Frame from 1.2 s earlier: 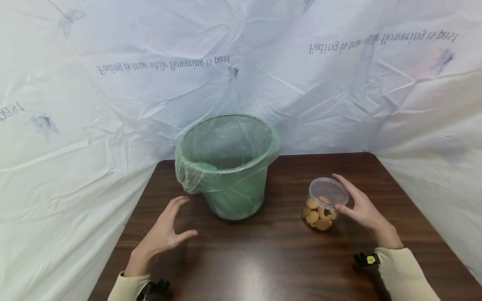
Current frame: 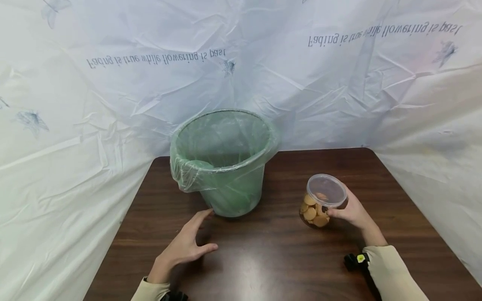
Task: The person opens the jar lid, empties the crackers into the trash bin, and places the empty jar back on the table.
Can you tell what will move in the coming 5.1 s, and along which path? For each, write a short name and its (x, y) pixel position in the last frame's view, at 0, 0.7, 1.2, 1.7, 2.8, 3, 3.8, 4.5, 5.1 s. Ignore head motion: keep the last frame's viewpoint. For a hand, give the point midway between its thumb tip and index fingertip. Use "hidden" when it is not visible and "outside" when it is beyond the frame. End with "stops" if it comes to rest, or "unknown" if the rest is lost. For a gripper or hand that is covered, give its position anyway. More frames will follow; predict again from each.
clear plastic jar of crackers: (320, 206) (319, 205) (317, 207) (314, 208) (310, 213) (310, 213) (307, 214) (302, 218) (299, 219)
clear round jar lid: (327, 190) (326, 189) (324, 191) (322, 193) (316, 197) (315, 197) (312, 199) (306, 203) (303, 205)
left hand: (216, 230) (221, 230) (226, 229) (234, 228) (244, 228) (245, 229) (249, 227) (251, 226) (254, 227)
right hand: (332, 196) (329, 196) (326, 198) (323, 200) (318, 205) (318, 205) (315, 209) (309, 212) (307, 213)

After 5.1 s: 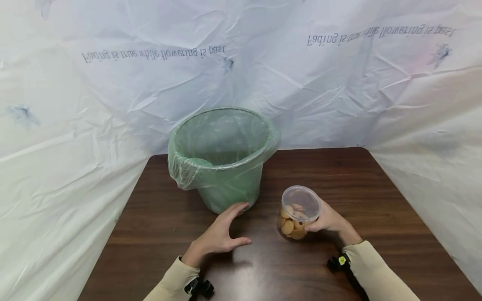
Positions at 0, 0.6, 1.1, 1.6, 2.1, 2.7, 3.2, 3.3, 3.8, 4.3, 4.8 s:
clear plastic jar of crackers: (297, 217) (296, 218) (295, 219) (294, 219) (292, 220) (290, 223) (288, 225) stops
clear round jar lid: (301, 203) (301, 204) (299, 205) (298, 205) (296, 206) (294, 209) (291, 212) stops
left hand: (252, 225) (257, 224) (260, 224) (262, 223) (263, 222) (263, 220) (264, 218) (264, 218) (266, 218) stops
right hand: (304, 211) (303, 212) (301, 212) (300, 213) (298, 214) (296, 217) (293, 220) stops

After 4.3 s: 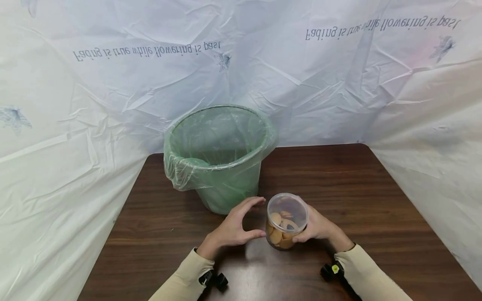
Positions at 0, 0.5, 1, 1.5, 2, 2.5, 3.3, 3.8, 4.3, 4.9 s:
left hand: (267, 218) (268, 217) (269, 217) (270, 218) (271, 217) (275, 216) (279, 214) (281, 213) stops

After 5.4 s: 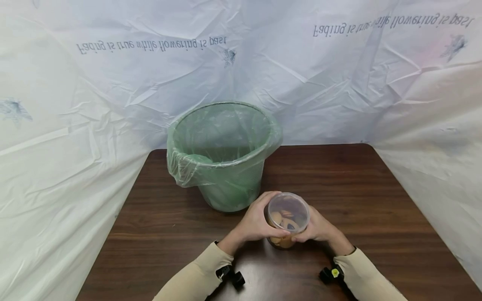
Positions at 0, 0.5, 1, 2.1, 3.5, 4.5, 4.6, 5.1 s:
left hand: (289, 215) (289, 215) (291, 215) (291, 216) (289, 217) (281, 211) stops

